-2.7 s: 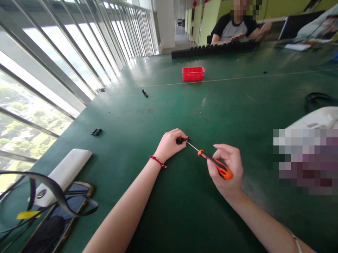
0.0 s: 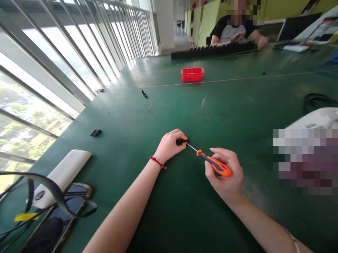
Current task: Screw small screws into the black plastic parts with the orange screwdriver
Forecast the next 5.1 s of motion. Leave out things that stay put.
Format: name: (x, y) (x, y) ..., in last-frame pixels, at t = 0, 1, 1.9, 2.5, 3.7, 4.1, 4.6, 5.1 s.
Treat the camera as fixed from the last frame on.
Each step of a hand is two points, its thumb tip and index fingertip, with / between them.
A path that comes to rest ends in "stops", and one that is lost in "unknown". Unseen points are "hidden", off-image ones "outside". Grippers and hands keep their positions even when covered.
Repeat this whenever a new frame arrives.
orange and black screwdriver: (214, 162) (214, 161) (216, 150) (210, 151) (204, 151) stops
long black plastic part: (181, 141) (182, 141) (181, 140) (181, 140) (188, 150) (187, 153) (183, 145) (126, 142)
small black plastic block: hidden hidden hidden hidden (187, 140) (187, 140) (188, 140) (130, 139)
left hand: (184, 143)/(187, 143) (183, 143)/(187, 143) (185, 142)/(188, 140) (187, 140)/(187, 140) (191, 153)/(193, 149) (193, 155)/(194, 153) (186, 146)/(187, 146) (130, 142)/(130, 143)
right hand: (206, 162)/(211, 152) (206, 162)/(214, 147) (210, 147)/(207, 147) (202, 152)/(202, 149) (196, 155)/(195, 150) (196, 156)/(195, 154) (198, 153)/(196, 150) (199, 155)/(196, 152)

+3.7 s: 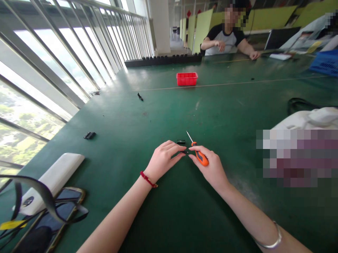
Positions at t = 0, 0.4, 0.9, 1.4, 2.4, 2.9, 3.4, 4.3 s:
orange and black screwdriver: (198, 152) (196, 153) (198, 151) (198, 152) (198, 153) (198, 153) (201, 154) (216, 162)
long black plastic part: (182, 152) (181, 155) (178, 147) (120, 145) (108, 147) (108, 147) (145, 143) (179, 141)
small black plastic block: (181, 142) (181, 142) (182, 142) (125, 141) (113, 146) (113, 146) hidden hidden
left hand: (185, 154)/(187, 151) (186, 156)/(188, 154) (180, 148)/(181, 148) (125, 145)/(125, 145) (110, 147)/(108, 147) (112, 148)/(109, 147) (149, 144)/(149, 141) (183, 142)/(186, 143)
right hand: (190, 156)/(189, 152) (190, 157)/(188, 155) (192, 154)/(190, 151) (193, 156)/(189, 153) (193, 156)/(189, 153) (193, 156)/(189, 154) (193, 154)/(191, 148) (207, 160)/(207, 160)

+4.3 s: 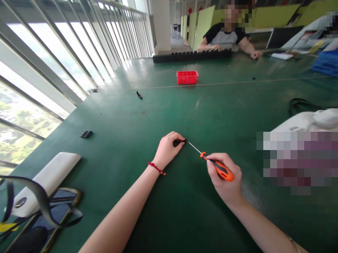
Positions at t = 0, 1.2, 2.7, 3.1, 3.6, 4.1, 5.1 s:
orange and black screwdriver: (217, 164) (216, 164) (216, 159) (214, 161) (211, 169) (214, 161) (214, 162)
right hand: (208, 162)/(207, 161) (208, 161)/(211, 155) (209, 163)/(217, 152) (206, 166)/(216, 150) (202, 166)/(207, 155) (207, 164)/(213, 152) (207, 164)/(212, 151)

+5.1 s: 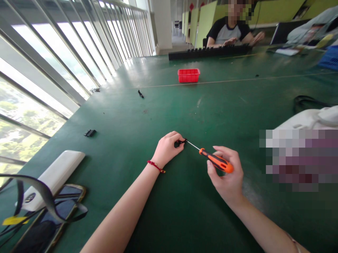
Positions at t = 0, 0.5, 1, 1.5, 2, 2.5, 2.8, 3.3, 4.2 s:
right hand: (208, 161)/(213, 149) (205, 163)/(208, 152) (208, 162)/(211, 151) (207, 161)/(212, 149) (208, 162)/(213, 151) (206, 160)/(208, 153) (206, 162)/(212, 150) (211, 161)/(216, 149) (206, 160)/(208, 154)

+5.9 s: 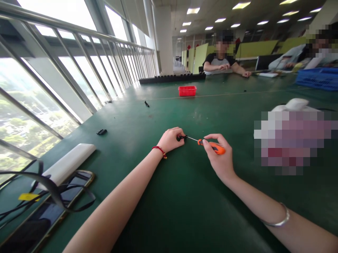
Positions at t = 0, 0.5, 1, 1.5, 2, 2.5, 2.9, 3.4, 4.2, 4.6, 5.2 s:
right hand: (203, 142)/(206, 140) (205, 143)/(213, 134) (203, 142)/(205, 140) (203, 144)/(211, 133) (202, 144)/(206, 139) (204, 143)/(212, 133) (202, 145)/(208, 136) (202, 145)/(205, 140) (204, 144)/(209, 136) stops

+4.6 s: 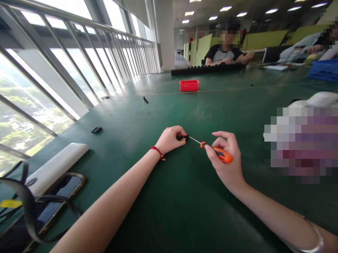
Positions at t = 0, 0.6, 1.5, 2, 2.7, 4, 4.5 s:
orange and black screwdriver: (215, 151) (216, 149) (216, 144) (216, 151) (214, 146) (208, 147) (211, 144)
left hand: (183, 139)/(186, 138) (183, 140)/(186, 138) (184, 140)/(186, 139) (184, 140)/(186, 139) (185, 135)/(186, 134) stops
right hand: (205, 147)/(211, 138) (205, 147)/(211, 138) (206, 147)/(213, 136) (204, 147)/(207, 140) (207, 144)/(207, 144) (201, 149)/(201, 145) (202, 146)/(200, 143)

